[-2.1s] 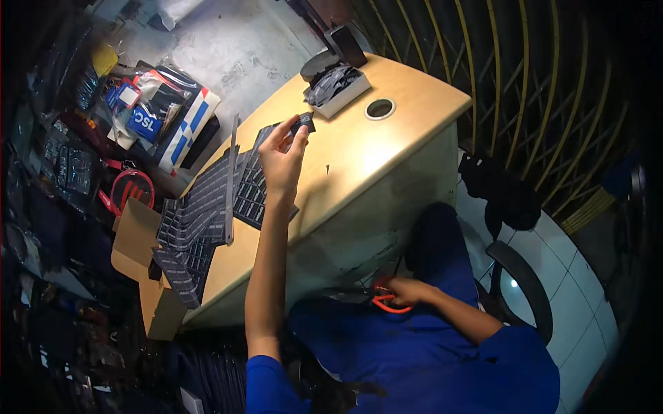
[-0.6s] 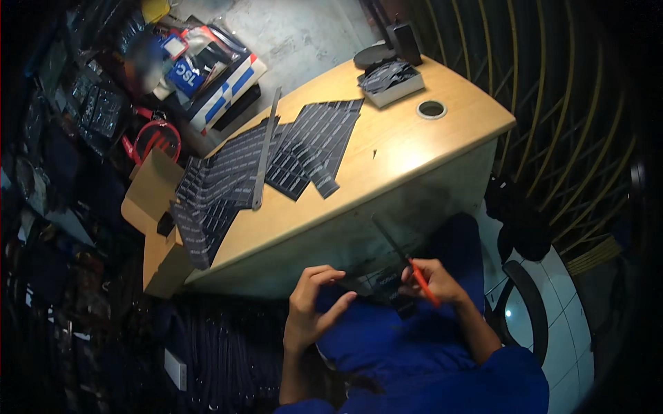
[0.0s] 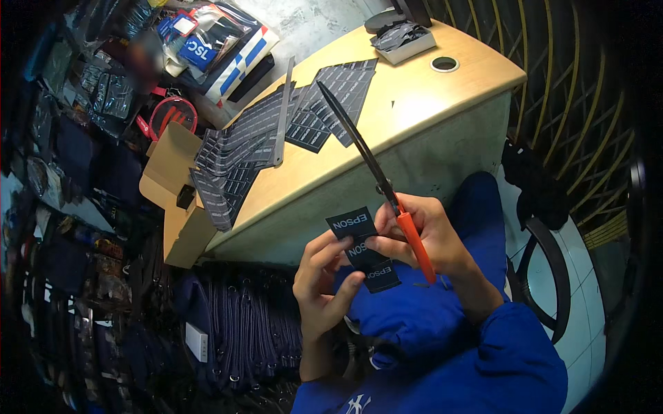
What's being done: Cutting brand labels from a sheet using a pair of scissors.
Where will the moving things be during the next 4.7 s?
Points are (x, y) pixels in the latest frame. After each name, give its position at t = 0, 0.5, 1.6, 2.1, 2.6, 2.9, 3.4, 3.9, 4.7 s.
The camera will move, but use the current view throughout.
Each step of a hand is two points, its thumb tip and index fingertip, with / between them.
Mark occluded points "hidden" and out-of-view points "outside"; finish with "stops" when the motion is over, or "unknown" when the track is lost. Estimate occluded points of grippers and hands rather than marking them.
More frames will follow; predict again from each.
orange-handled scissors: (392, 197) (367, 226) (402, 286) (405, 310) (401, 313) (403, 310) (400, 312) (398, 316) (399, 317)
black EPSON label strip: (364, 249) (351, 265) (277, 303) (308, 330) (312, 332) stops
left hand: (366, 276)/(342, 239) (365, 282)/(348, 240) (304, 329)/(260, 277) (321, 356)/(301, 308) (325, 362)/(311, 312) (324, 364)/(311, 314) stops
right hand: (373, 246)/(379, 230) (360, 268)/(373, 253) (423, 348)/(414, 280) (420, 361)/(427, 306) (418, 361)/(422, 308) (422, 360)/(415, 303) (421, 362)/(412, 308) (414, 366)/(410, 310) (411, 355)/(410, 314)

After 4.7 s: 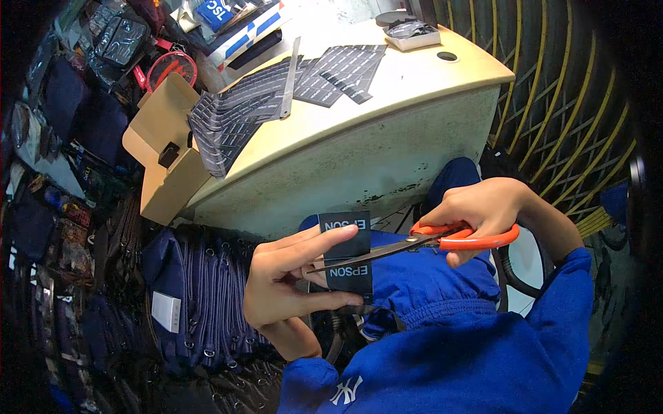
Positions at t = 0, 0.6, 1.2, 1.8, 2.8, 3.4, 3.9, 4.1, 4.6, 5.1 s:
orange-handled scissors: (426, 241) (427, 240) (426, 243) (426, 244) (427, 225) (389, 207) (394, 222) (397, 217) (405, 207) (407, 142)
black EPSON label strip: (346, 258) (346, 257) (345, 257) (346, 258) (349, 272) (408, 122) (406, 44) (404, 43) (376, 80) (368, 174)
single black EPSON label: hidden hidden hidden hidden (340, 204) (390, 79) (399, 23) (399, 20) hidden hidden
left hand: (349, 301)/(352, 228) (354, 301)/(353, 226) (353, 302)/(350, 226) (352, 305)/(348, 227) (353, 282)/(341, 202) (418, 120)/(390, 77) (410, 44)/(402, 25) (408, 44)/(401, 20) (383, 79)/(363, 55) (369, 181)/(350, 162)
right hand: (448, 273)/(431, 244) (445, 271)/(437, 249) (446, 273)/(447, 250) (444, 275)/(447, 253) (446, 247)/(460, 230) (397, 218)/(415, 211) (399, 227)/(405, 227) (400, 222)/(402, 218) (404, 220)/(413, 218) (389, 177)/(389, 171)

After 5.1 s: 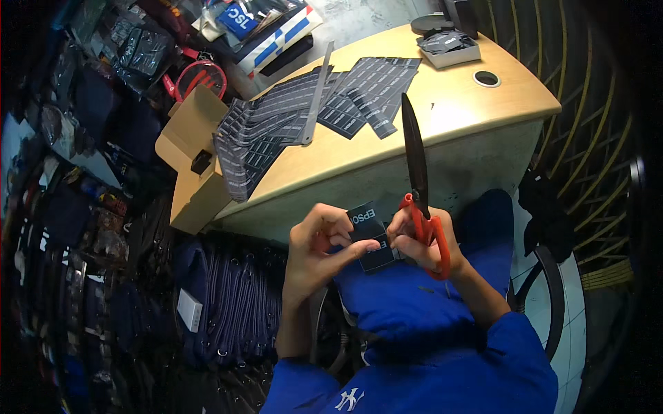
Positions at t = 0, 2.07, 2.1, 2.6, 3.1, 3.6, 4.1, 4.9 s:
orange-handled scissors: (420, 202) (416, 306) (416, 306) (416, 307) (413, 308) stops
black EPSON label strip: (370, 237) (332, 309) (332, 309) (335, 311) stops
left hand: (370, 244)/(351, 225) (339, 340)/(341, 290) (339, 341)/(342, 292) (341, 343)/(346, 295) stops
right hand: (392, 242)/(395, 233) (429, 361)/(432, 304) stops

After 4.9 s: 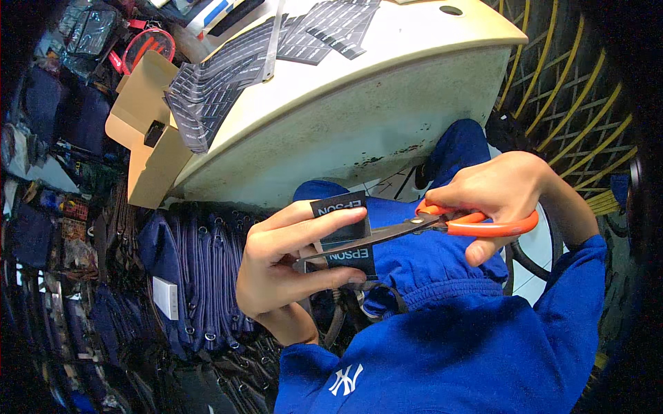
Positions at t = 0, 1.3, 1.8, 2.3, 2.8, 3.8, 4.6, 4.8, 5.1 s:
orange-handled scissors: (425, 221) (425, 224) (424, 226) (426, 228) (427, 228) (428, 229) (433, 217) (451, 208) (442, 175)
black EPSON label strip: (344, 237) (345, 238) (344, 239) (345, 242) (346, 243) (348, 245) (344, 260) (339, 255) (357, 230)
single black EPSON label: hidden hidden hidden hidden hidden hidden (334, 205) (323, 192) (337, 166)
left hand: (354, 281)/(358, 209) (353, 278)/(358, 210) (353, 282)/(359, 210) (355, 286)/(363, 214) (352, 290)/(360, 217) (356, 287)/(366, 218) (350, 276)/(348, 203) (349, 270)/(329, 182) (365, 240)/(343, 155)
right hand: (468, 275)/(444, 219) (466, 275)/(441, 221) (456, 268)/(445, 228) (453, 264)/(451, 233) (455, 264)/(458, 233) (451, 258)/(472, 229) (460, 245)/(448, 221) (468, 241)/(473, 217) (433, 229)/(432, 207)

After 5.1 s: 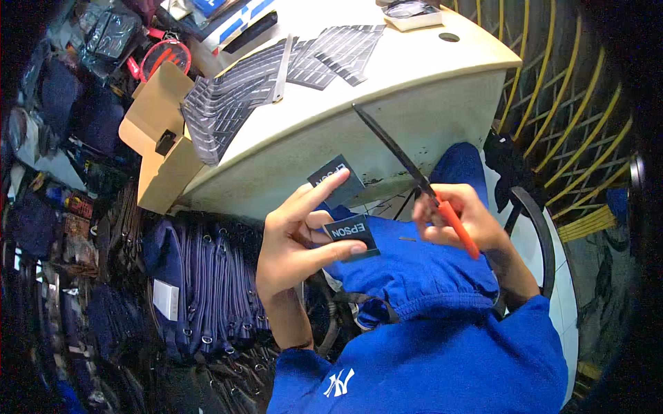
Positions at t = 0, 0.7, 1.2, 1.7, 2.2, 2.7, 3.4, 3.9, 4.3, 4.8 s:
orange-handled scissors: (430, 193) (421, 161) (470, 122) (514, 149) (502, 141) (437, 98) (389, 155) (338, 202) (338, 211) (332, 216)
black EPSON label strip: (351, 238) (376, 190) (428, 138) (479, 154) (465, 150) (395, 128) (308, 176) (266, 182) (276, 186) (272, 192)
single black EPSON label: (337, 181) (342, 159) (365, 55) (406, 16) hidden hidden hidden hidden hidden hidden
left hand: (358, 247)/(342, 172) (366, 198)/(347, 152) (368, 62)/(369, 51) (409, 21)/(389, 7) (401, 54)/(381, 28) (388, 136)/(362, 93) (322, 179)/(316, 170) (279, 180)/(270, 185) (292, 180)/(284, 189) (288, 184)/(276, 196)
right hand: (421, 240)/(421, 221) (397, 197)/(403, 191) (445, 146)/(450, 143) (490, 163)/(496, 160) (478, 159)/(484, 154) (418, 139)/(423, 122) (369, 204)/(369, 175) (344, 242)/(328, 214) (350, 254)/(329, 227) (346, 260)/(329, 237)

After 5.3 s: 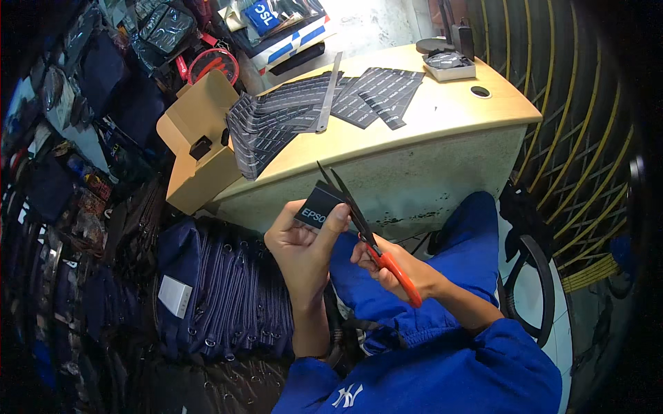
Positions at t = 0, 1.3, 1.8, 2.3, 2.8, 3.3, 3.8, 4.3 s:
right hand: (369, 274)/(359, 258) (367, 272)/(356, 258) (369, 273)/(359, 262) (369, 272)/(358, 261) (369, 271)/(358, 263) (371, 269)/(359, 264) (370, 270)/(365, 268) (368, 264)/(367, 273)

